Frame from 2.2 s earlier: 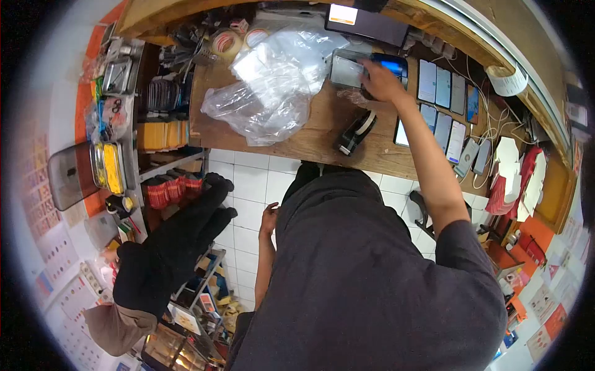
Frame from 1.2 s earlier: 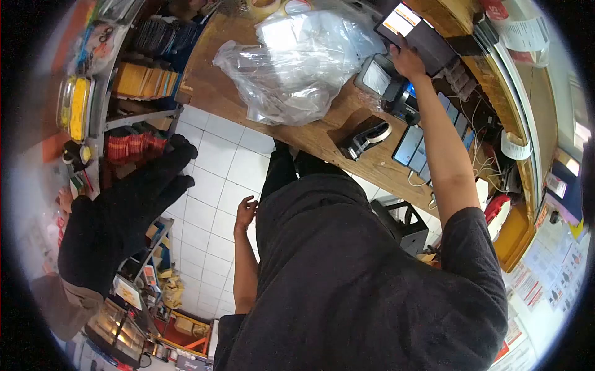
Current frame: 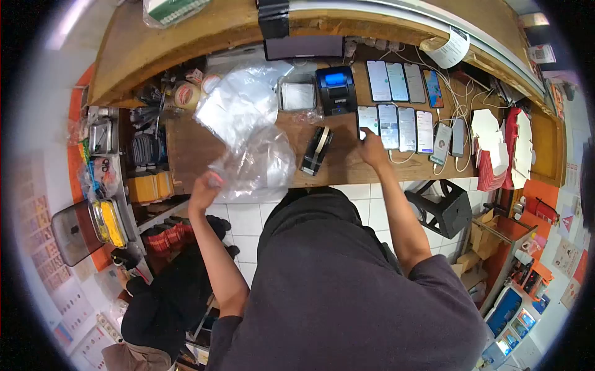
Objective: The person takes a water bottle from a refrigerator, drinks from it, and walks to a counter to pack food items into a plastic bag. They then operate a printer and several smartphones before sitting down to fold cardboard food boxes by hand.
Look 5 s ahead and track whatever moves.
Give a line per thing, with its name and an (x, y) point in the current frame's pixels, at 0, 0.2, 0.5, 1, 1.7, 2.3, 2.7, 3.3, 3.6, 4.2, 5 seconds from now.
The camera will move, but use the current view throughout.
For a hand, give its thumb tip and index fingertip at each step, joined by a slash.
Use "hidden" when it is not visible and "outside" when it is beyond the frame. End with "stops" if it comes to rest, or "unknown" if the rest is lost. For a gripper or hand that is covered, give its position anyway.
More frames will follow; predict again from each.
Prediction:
clear plastic bag: (253, 167) (255, 172) (239, 174) (232, 181) (254, 161) (282, 148) (270, 155) (250, 170) (253, 162) (254, 171) (237, 180)
white and orange food box: hidden hidden hidden hidden (177, 175) (177, 175) (177, 175) (177, 175) (179, 174) (233, 165) (259, 172)
green and white box with yellow topping cup: hidden hidden hidden hidden (133, 270) (133, 270) (158, 195) (207, 120) (222, 113) stops
left hand: (220, 186)/(218, 181) (232, 182)/(228, 181) (209, 202)/(210, 203) (221, 201)/(195, 180) (223, 182)/(203, 167) (265, 196)/(250, 172) (257, 204)/(245, 184) (236, 200)/(230, 181) (233, 199)/(230, 187) (224, 197)/(216, 176) (202, 204)/(182, 182)
right hand: (359, 138)/(360, 125) (269, 147)/(261, 139) (275, 175)/(274, 174) (280, 176)/(268, 171) (285, 143)/(291, 139) (182, 164)/(183, 151) (186, 194)/(159, 176) (220, 133)/(204, 97) (178, 189)/(163, 155) (241, 188)/(233, 143) (255, 184)/(245, 169)

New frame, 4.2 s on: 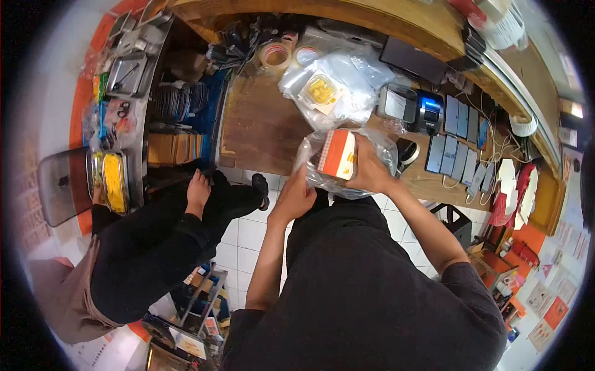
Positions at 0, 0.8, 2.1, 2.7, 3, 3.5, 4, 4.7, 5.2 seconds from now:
clear plastic bag: (358, 167) (320, 169) (268, 164) (325, 173) (327, 185) (310, 160) (323, 160) (347, 155) (342, 161)
white and orange food box: (338, 154) (330, 164) hidden (324, 168) (324, 166) (335, 156) (328, 161) (352, 154) (350, 159)
green and white box with yellow topping cup: (322, 92) (322, 92) (303, 171) (310, 176) (310, 175) (315, 157) (321, 160) (345, 153) (343, 157)
left hand: (315, 186)/(310, 160) (292, 190)/(278, 158) (279, 191)/(263, 156) (275, 204)/(272, 179) (266, 209)/(232, 162) (317, 184)/(307, 155) (334, 167)/(335, 150) (340, 165)/(342, 155) (332, 168)/(338, 162)
right hand: (344, 181)/(350, 132) (324, 176)/(316, 158) (329, 192)/(297, 142) (368, 198)/(373, 184) (398, 179)/(383, 140) (310, 168)/(307, 153) (387, 112)/(381, 103) (408, 104)/(405, 105) (375, 143)/(373, 136)

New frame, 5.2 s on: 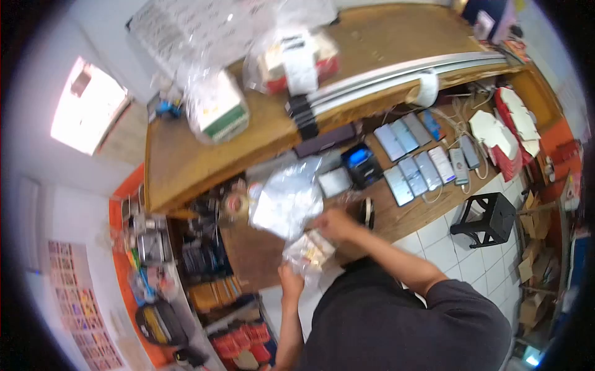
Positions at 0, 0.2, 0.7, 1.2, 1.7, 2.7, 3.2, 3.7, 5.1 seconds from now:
printed paper receipt: (426, 90) (426, 90) (426, 90) (426, 90) (426, 90) (426, 90) (426, 90) (426, 90) (383, 241)
left hand: (301, 264)/(302, 258) (300, 264)/(300, 256) (306, 266)/(302, 264) (302, 269)/(296, 261) (308, 266)/(300, 262) (311, 263)/(308, 261) (304, 264)/(301, 263) (356, 279)/(351, 277) (383, 240)/(381, 234)
right hand: (320, 229)/(316, 224) (302, 257)/(305, 254) (310, 261)/(302, 259) (308, 262)/(303, 254) (320, 257)/(315, 254) (313, 256)/(312, 257) (343, 262)/(341, 257) (375, 228)/(384, 211) (376, 212)/(378, 211)

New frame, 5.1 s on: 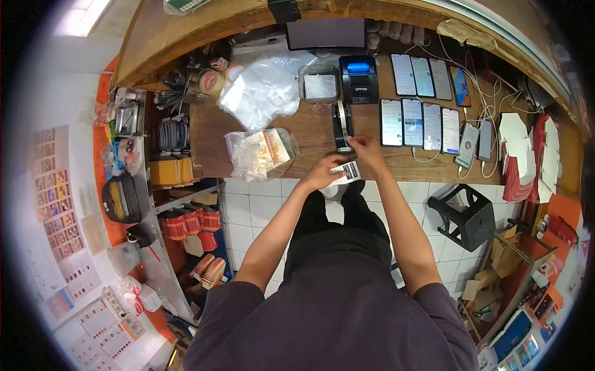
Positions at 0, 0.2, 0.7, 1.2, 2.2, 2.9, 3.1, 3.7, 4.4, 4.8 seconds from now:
clear plastic bag: (260, 153) (260, 153) (260, 153) (258, 156) (258, 140) outside outside outside outside hidden
white and orange food box: (273, 148) (273, 148) (273, 148) (263, 152) (230, 160) outside hidden hidden hidden hidden
green and white box with yellow topping cup: (258, 153) (258, 153) (258, 153) (254, 155) (263, 135) outside outside outside outside hidden
printed paper receipt: (344, 173) (342, 170) (344, 182) (248, 183) (306, 153) outside outside hidden hidden hidden
left hand: (346, 172)/(348, 166) (345, 166)/(348, 153) (346, 161)/(345, 165) (239, 182)/(241, 178) (217, 162)/(207, 154) (230, 177)/(228, 169) (238, 185)/(237, 178) (399, 235)/(389, 233) (442, 235)/(437, 236) (467, 248)/(462, 251)
right hand: (352, 138)/(355, 138) (352, 158)/(354, 162) (354, 193)/(358, 195) (275, 176)/(279, 172) (252, 99)/(263, 104) unknown

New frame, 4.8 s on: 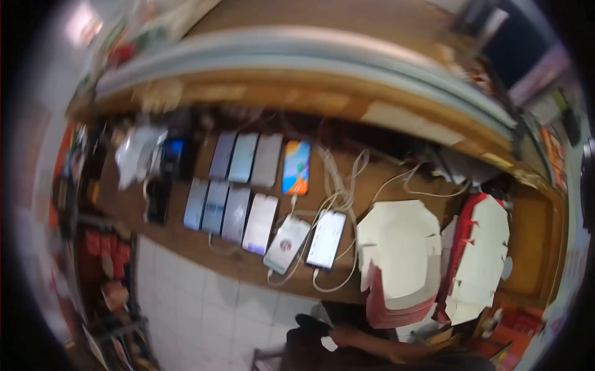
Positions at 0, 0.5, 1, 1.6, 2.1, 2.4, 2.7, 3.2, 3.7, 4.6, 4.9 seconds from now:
stack of flat cardboard box blanks: (480, 260) (480, 260) (480, 260) (474, 275) (447, 368) outside (328, 367) outside outside outside outside
red and white cardboard box blank: hidden hidden hidden hidden hidden outside (326, 362) outside outside outside outside
left hand: (317, 365)/(311, 366) (352, 364)/(351, 369) (353, 365)/(357, 367) (334, 349)/(334, 348) outside/(330, 364) outside outside/(312, 363) (327, 370)/(308, 369) (325, 370)/outside outside outside
right hand: (330, 337)/(335, 336) (350, 337)/(338, 335) (345, 358)/(333, 353) (451, 305)/(460, 292) outside outside outside outside outside outside outside/(333, 360)

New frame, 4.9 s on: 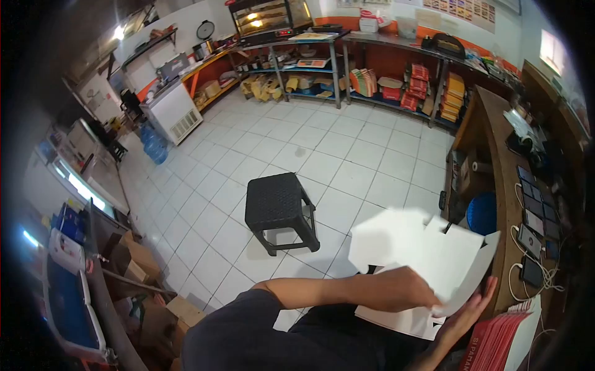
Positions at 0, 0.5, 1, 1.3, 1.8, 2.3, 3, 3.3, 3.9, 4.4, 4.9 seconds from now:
stack of flat cardboard box blanks: (395, 317) (395, 317) (395, 317) (395, 317) (466, 296) (461, 294) (439, 287) (437, 288) (482, 294) stops
red and white cardboard box blank: (428, 255) (431, 249) (417, 225) (461, 211) hidden (520, 344) stops
red and white cardboard box blank: hidden hidden hidden hidden (456, 294) (447, 291) (426, 284) (423, 285) (447, 268) (440, 250) (427, 241)
left hand: (422, 306)/(442, 302) (425, 253)/(432, 238) (428, 256)/(443, 259) (441, 318)/(461, 292) (414, 343)/(444, 325) (398, 344)/(427, 331) (398, 332)/(418, 315) (404, 319)/(420, 303) (410, 289)/(420, 285) (407, 248)/(417, 235) (410, 253)/(422, 251)
right hand: (477, 291)/(494, 278) (422, 302)/(424, 295) (436, 284)/(447, 266) (470, 301)/(498, 290) unknown

